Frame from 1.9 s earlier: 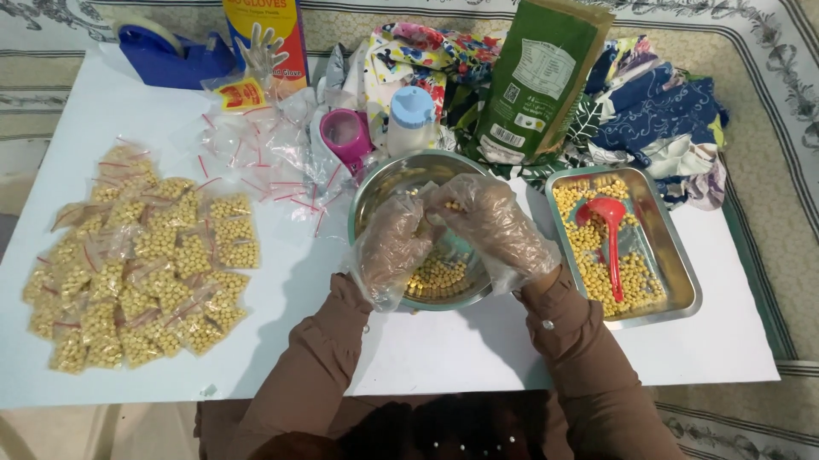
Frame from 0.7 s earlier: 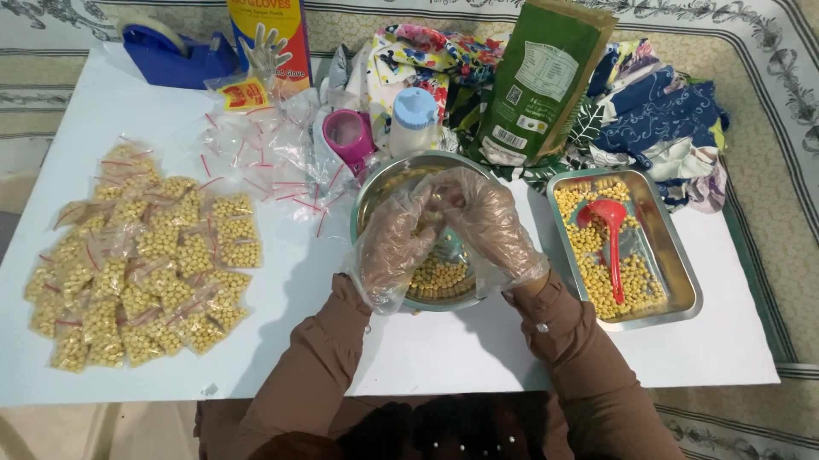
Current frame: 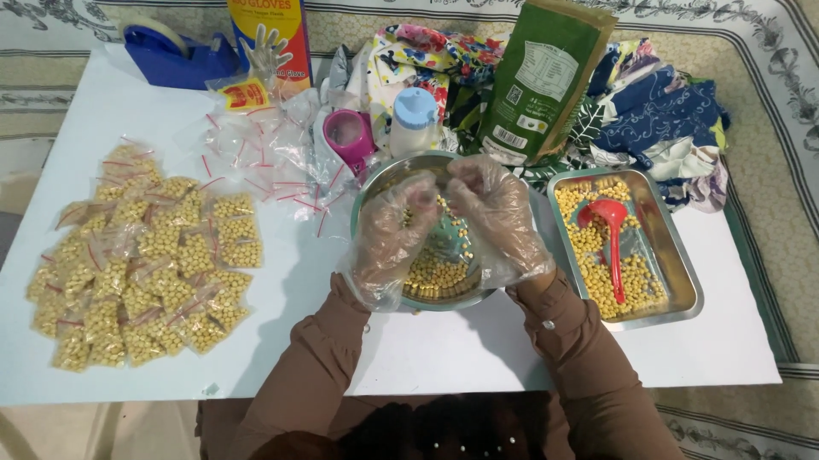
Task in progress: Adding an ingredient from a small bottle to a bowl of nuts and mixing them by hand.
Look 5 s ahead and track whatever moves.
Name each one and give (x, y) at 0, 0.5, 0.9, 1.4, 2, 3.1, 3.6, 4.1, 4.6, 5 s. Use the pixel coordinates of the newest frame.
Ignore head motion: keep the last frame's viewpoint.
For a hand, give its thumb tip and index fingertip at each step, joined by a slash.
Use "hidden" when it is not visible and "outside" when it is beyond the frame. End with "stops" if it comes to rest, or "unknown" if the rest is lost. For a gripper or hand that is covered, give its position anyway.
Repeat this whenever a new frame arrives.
small clear zip bag of yellow nuts: (412, 211) (392, 207) (395, 208) (409, 211) (420, 219) (422, 215) (404, 208) (401, 207) (415, 213) (424, 221)
left hand: (445, 193)/(440, 178) (426, 193)/(405, 161) (430, 194)/(408, 161) (432, 195)/(423, 172) (438, 210)/(438, 202) (434, 217)/(420, 204) (436, 196)/(424, 174) (430, 192)/(421, 173) (440, 193)/(428, 183) (431, 223)/(425, 220)
right hand: (445, 181)/(445, 166) (423, 239)/(435, 220) (405, 272)/(422, 260) (451, 224)/(451, 218) (433, 209)/(424, 204) (428, 205)/(421, 186) (457, 249)/(439, 219) (434, 253)/(431, 243) (459, 219)/(452, 204) (436, 215)/(426, 193)

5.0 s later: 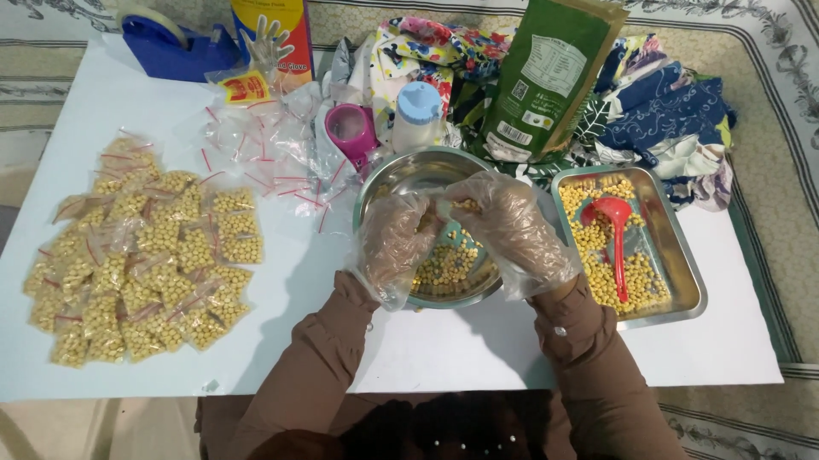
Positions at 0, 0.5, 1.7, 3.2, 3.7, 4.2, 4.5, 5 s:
small clear zip bag of yellow nuts: (427, 217) (433, 216) (434, 206) (414, 198) (411, 199) (424, 211) (426, 213) (430, 210)
left hand: (435, 220)/(429, 217) (441, 210)/(426, 208) (448, 220)/(446, 178) (452, 196)/(429, 170) (447, 196)/(430, 165) (448, 207)/(443, 193) (448, 213)/(434, 196) (446, 212)/(437, 199)
right hand: (440, 211)/(431, 189) (457, 201)/(439, 180) (469, 195)/(454, 174) (424, 275)/(417, 240) (426, 254)/(428, 249) (445, 205)/(439, 193) (445, 206)/(433, 189) (461, 195)/(442, 179)

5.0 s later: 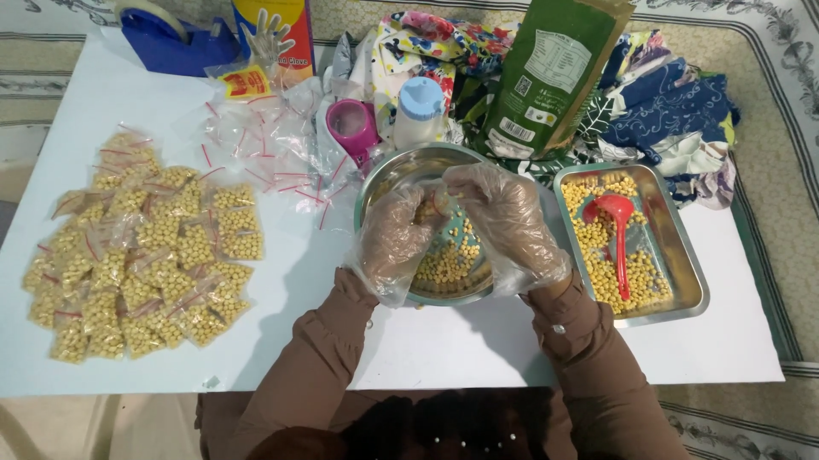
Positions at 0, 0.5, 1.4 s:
right hand: (463, 192)/(443, 176) (456, 204)/(444, 198) (457, 191)/(453, 189)

